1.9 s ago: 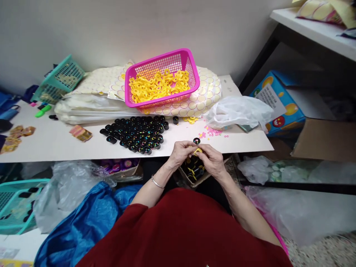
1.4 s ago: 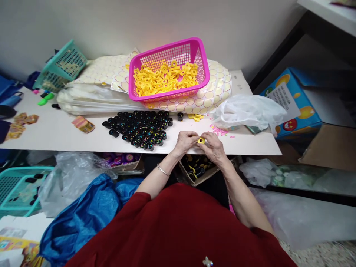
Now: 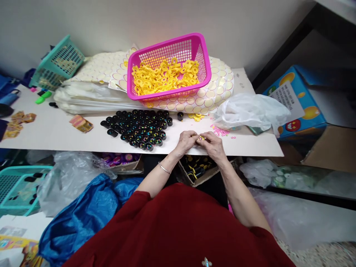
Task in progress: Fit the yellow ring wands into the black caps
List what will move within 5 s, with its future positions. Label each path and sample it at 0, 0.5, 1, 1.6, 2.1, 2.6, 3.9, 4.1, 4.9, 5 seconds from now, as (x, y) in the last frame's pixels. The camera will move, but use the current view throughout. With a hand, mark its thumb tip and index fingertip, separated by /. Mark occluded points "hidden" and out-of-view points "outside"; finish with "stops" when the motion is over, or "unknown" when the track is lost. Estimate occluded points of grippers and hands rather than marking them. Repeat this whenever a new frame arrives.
yellow ring wand: (202, 138) (200, 140) (198, 137) (211, 155) (213, 167) (200, 166) hidden hidden hidden hidden
black cap: (180, 116) (180, 116) (180, 116) (180, 116) (180, 116) (180, 116) (196, 137) stops
left hand: (200, 136)/(199, 139) (200, 134)/(200, 138) (201, 135)/(198, 134) (216, 167)/(215, 153) (214, 176)/(215, 170) (200, 160)/(202, 152) (199, 141)/(198, 135) (200, 142)/(198, 135) (198, 141)/(199, 138) (198, 141)/(199, 139)
right hand: (198, 139)/(198, 137) (201, 134)/(200, 136) (202, 134)/(201, 137) (217, 144)/(212, 151) (213, 172)/(209, 162) (198, 166)/(197, 160) (211, 139)/(209, 141) (211, 139)/(210, 140) (197, 136)/(196, 139) (197, 136)/(196, 139)

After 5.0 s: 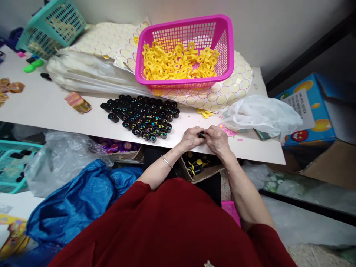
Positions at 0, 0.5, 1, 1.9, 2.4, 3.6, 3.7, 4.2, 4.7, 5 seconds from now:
yellow ring wand: (201, 112) (201, 112) (201, 112) (204, 151) (207, 135) stops
left hand: (204, 138)/(205, 136) (206, 139)/(205, 134) (208, 141)/(206, 133) (205, 146)/(202, 144) (201, 131)/(201, 132) (205, 131)/(206, 135) stops
right hand: (205, 133)/(202, 136) (206, 120)/(205, 122) (204, 114)/(203, 115) (203, 152)/(201, 143) (203, 136)/(205, 132) (207, 128)/(204, 133) (208, 128)/(204, 134) (207, 129)/(205, 132) (202, 134)/(205, 134) (203, 135)/(205, 134)

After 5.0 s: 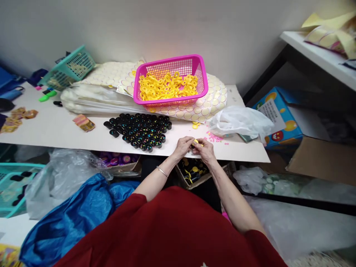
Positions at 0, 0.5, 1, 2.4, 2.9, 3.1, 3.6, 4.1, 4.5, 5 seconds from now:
yellow ring wand: (196, 142) (199, 148) (208, 164) hidden hidden hidden hidden hidden hidden hidden
black cap: (169, 126) (169, 126) (169, 126) hidden (192, 141) (193, 143) stops
left hand: (195, 139)/(196, 141) (203, 154)/(200, 146) (207, 165)/(207, 167) (171, 126)/(173, 126) (192, 145)/(194, 139) (195, 148)/(194, 140) (198, 143)/(198, 148) (189, 142)/(192, 141) stops
right hand: (192, 141)/(195, 141) (201, 153)/(201, 144) (206, 167)/(205, 155) (198, 168)/(196, 167) (199, 142)/(196, 144) (200, 141)/(199, 142) (198, 144)/(199, 144) (195, 141)/(193, 142) (194, 141)/(192, 144) (196, 138)/(193, 138)

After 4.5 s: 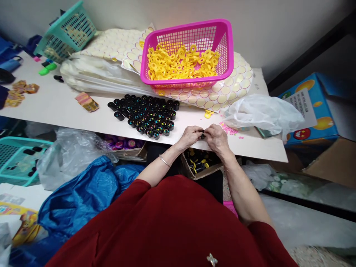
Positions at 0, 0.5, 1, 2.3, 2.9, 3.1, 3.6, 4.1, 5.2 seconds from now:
black cap: (203, 135) (205, 134) (204, 133) (205, 136) (206, 137) (206, 136) (205, 137) (206, 143) hidden
yellow ring wand: (207, 116) (207, 116) (207, 112) (207, 133) (205, 135) (205, 135) (204, 135) (208, 141) (218, 169)
left hand: (202, 134)/(206, 132) (202, 131)/(205, 132) (207, 135)/(204, 132) (205, 130)/(205, 132) (205, 129)/(206, 132) (206, 129)/(205, 132) (206, 127)/(203, 132) (215, 148)/(209, 143) (215, 177)/(221, 168)
right hand: (205, 132)/(203, 135) (208, 128)/(205, 129) (206, 117)/(204, 118) (205, 136)/(205, 132) (207, 126)/(206, 132) (206, 127)/(206, 133) (205, 126)/(206, 133) (211, 139)/(212, 139) (220, 165)/(213, 158)

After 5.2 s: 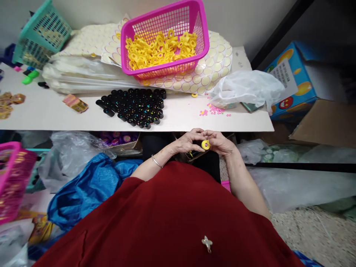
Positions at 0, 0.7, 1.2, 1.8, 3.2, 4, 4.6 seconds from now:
yellow ring wand: (205, 145) (198, 149) (196, 145) hidden hidden hidden hidden
yellow ring wand: (194, 95) (194, 95) (194, 95) (193, 94) (189, 108) (192, 110) (192, 110)
left hand: (204, 152)/(209, 143) (199, 154)/(202, 149) (191, 144)/(197, 142) (194, 101)/(196, 97) (171, 108)/(174, 106) (199, 125)/(197, 117) (198, 125)/(197, 118)
right hand: (207, 140)/(201, 136) (198, 150)/(194, 140) (193, 146)/(191, 140) (193, 143)/(191, 137) (189, 109)/(188, 107) (206, 114)/(204, 116) (204, 118)/(202, 120)

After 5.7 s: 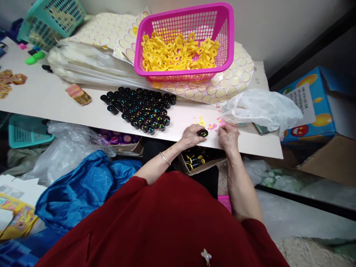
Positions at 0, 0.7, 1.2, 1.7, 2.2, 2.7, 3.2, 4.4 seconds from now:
yellow ring wand: (201, 122) (201, 122) (201, 122) (201, 122) (212, 116) (204, 133) (201, 153) (206, 134)
left hand: (205, 139)/(206, 131) (205, 138)/(206, 133) (204, 137)/(205, 135) (205, 139)/(207, 132) (204, 132)/(201, 125) (209, 136)/(205, 135) (203, 151)/(203, 142) (206, 129)/(208, 134)
right hand: (220, 129)/(217, 130) (209, 131)/(206, 133) (206, 132)/(203, 135) (204, 122)/(205, 123) (208, 120)/(209, 118) (204, 138)/(205, 131) (197, 156)/(196, 147) (202, 133)/(206, 128)

